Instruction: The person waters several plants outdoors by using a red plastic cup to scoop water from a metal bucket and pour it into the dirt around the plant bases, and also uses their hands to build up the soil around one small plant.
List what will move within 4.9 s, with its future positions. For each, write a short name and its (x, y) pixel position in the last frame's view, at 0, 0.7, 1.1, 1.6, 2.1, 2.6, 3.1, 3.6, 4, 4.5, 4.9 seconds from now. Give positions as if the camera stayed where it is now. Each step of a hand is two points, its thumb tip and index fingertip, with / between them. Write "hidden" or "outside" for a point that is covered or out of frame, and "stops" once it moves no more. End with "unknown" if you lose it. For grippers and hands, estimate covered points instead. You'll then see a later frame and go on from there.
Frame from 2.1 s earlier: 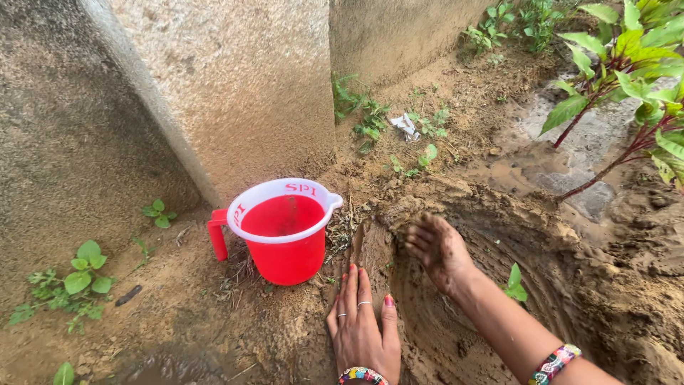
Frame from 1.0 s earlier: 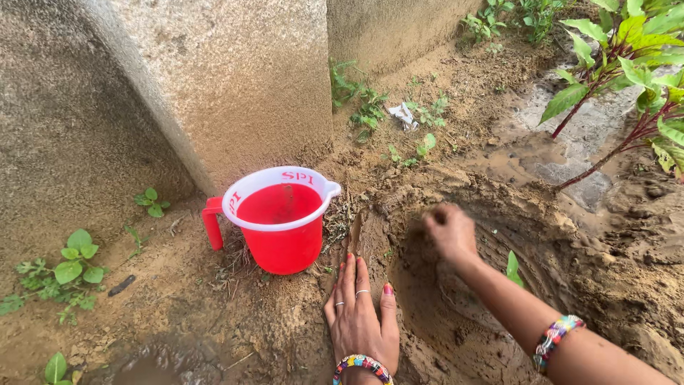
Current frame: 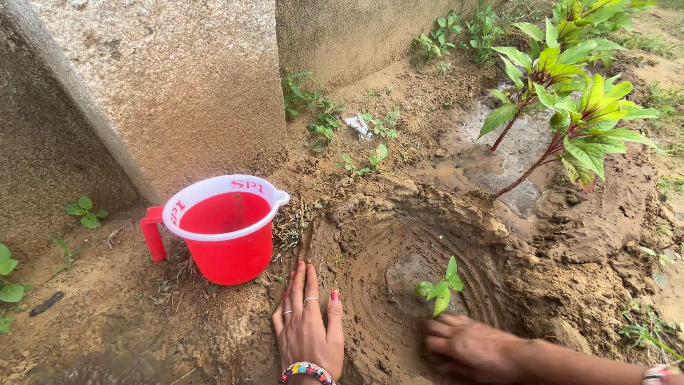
red plastic cup with white rim: (224, 228) (224, 228) (224, 228) (224, 228) (224, 228) (224, 228) (87, 263) hidden hidden hidden hidden
left hand: (334, 293)/(305, 267) (334, 291)/(306, 262) (338, 293)/(311, 266) (336, 296)/(308, 265) (335, 297)/(303, 267) (326, 324)/(310, 292) outside unknown
right hand: (441, 370)/(445, 356) (448, 294)/(449, 266) (447, 368)/(448, 344) (386, 274)/(378, 267) (387, 234)/(376, 199) (299, 259)/(286, 205) (89, 323)/(96, 306) unknown

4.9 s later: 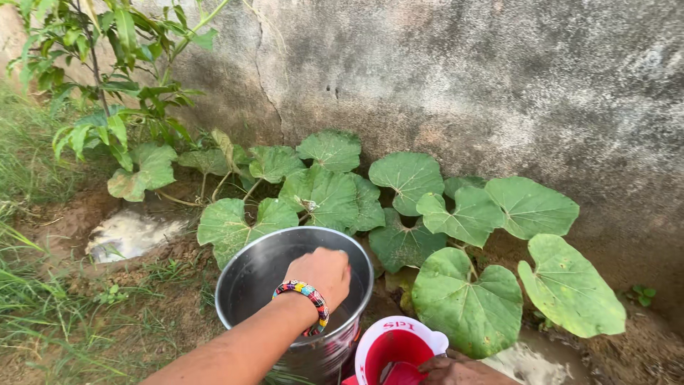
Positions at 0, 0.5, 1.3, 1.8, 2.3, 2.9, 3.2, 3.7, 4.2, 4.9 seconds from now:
red plastic cup with white rim: (398, 355) (405, 371) (405, 371) (405, 371) (405, 371) (405, 371) (405, 371) (405, 371) (404, 362) (360, 312)
metal bucket: (294, 294) (294, 294) (294, 294) (294, 294) (294, 294) (294, 294) (294, 294) (305, 284) (280, 272) (279, 248)
left hand: (347, 272)/(338, 275) (411, 306)/(390, 317) (389, 318)/(390, 303) (379, 274)/(376, 271) (341, 274)/(332, 278) (308, 272)/(303, 269) (268, 244)/(272, 230) (245, 254)/(237, 254) (245, 217)/(235, 214) (241, 196)/(233, 195)
right hand: outside (415, 372)/(407, 353) (400, 324)/(407, 335) (383, 305)/(397, 286) (390, 269)/(397, 270) (325, 279)/(319, 252) (363, 321)/(356, 281) (369, 296)/(373, 297) (423, 370)/(441, 350) (384, 306)/(382, 285)

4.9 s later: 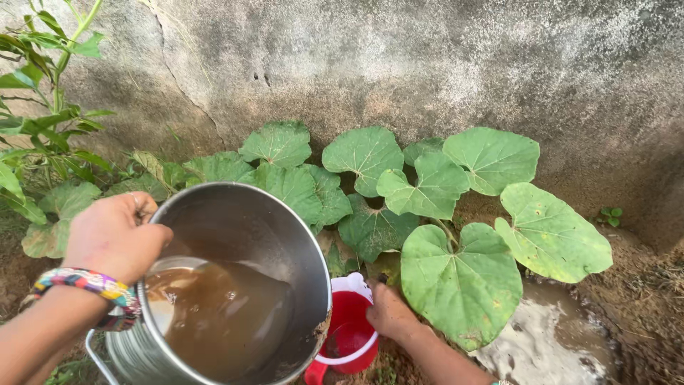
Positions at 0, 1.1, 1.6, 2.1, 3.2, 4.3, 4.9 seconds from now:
metal bucket: (222, 287) (281, 256) (274, 258) (269, 266) (272, 266) (277, 264) (277, 264)
left hand: (162, 233)/(152, 235) (255, 202)/(258, 188) (255, 209)/(262, 191) (240, 217)/(245, 202) (250, 219)/(253, 206) (254, 218)/(257, 204) (256, 220)/(260, 203)

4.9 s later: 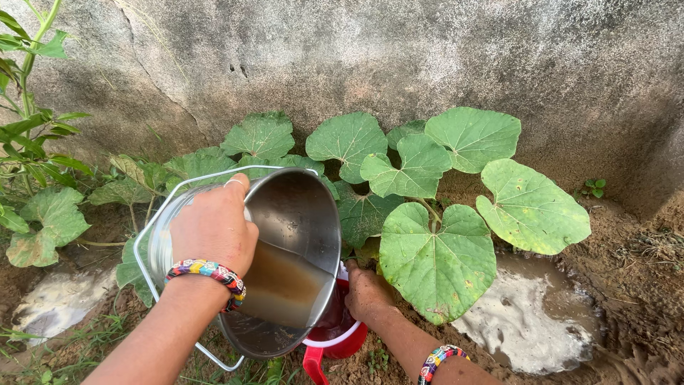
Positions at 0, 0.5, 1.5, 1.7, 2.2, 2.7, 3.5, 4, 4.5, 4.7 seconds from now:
metal bucket: (264, 262) (242, 267) (209, 305) (200, 309) (174, 299) stops
left hand: (237, 218)/(240, 201) (198, 226)/(200, 202) (130, 318)/(125, 306) (120, 333)/(116, 325) (139, 311)/(95, 289) (337, 324)/(337, 309) (338, 306)/(337, 307) (327, 322)/(323, 306) (339, 332)/(342, 314) (335, 337)/(340, 317)
right hand: (357, 299)/(351, 264) (356, 303)/(349, 266) (362, 304)/(359, 269) (361, 305)/(356, 270) (364, 307)/(359, 273) (369, 304)/(359, 272) (371, 310)/(356, 269) (348, 321)/(341, 297) (349, 346)/(350, 332) (342, 346)/(349, 337)

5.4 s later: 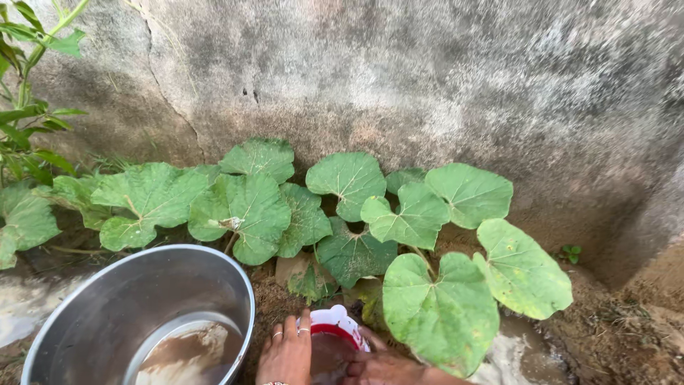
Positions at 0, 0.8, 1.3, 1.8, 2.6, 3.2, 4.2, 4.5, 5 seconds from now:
red plastic cup with white rim: (329, 349) (413, 354) outside outside outside outside outside outside outside
left hand: (301, 357)/(301, 311) (389, 356)/(379, 339) (523, 378)/(508, 366) outside/(601, 379) outside outside outside outside outside

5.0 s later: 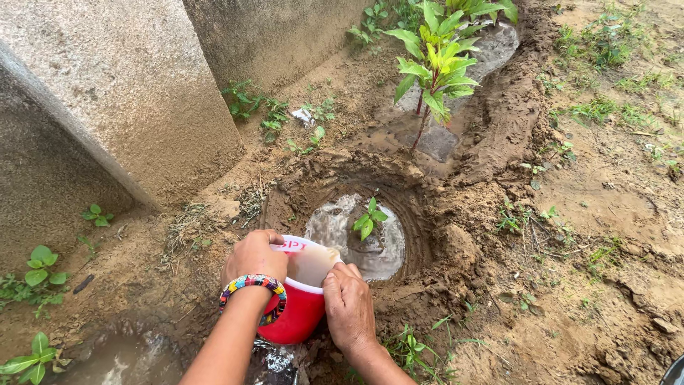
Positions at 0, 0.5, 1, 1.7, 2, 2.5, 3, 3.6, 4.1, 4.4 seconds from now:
left hand: (274, 259)/(282, 240) (275, 258)/(283, 240) (281, 254)/(287, 240) (285, 253)/(292, 239) (290, 251)/(294, 240) (288, 246)/(297, 237) (289, 243)/(299, 237) (290, 239)/(299, 236) (291, 236)/(294, 232) (291, 234)/(290, 229)
right hand: (331, 273)/(330, 293) (332, 273)/(331, 293) (335, 271)/(332, 293) (338, 271)/(336, 294) (340, 271)/(337, 293) (341, 269)/(333, 283) (343, 268)/(333, 277) stops

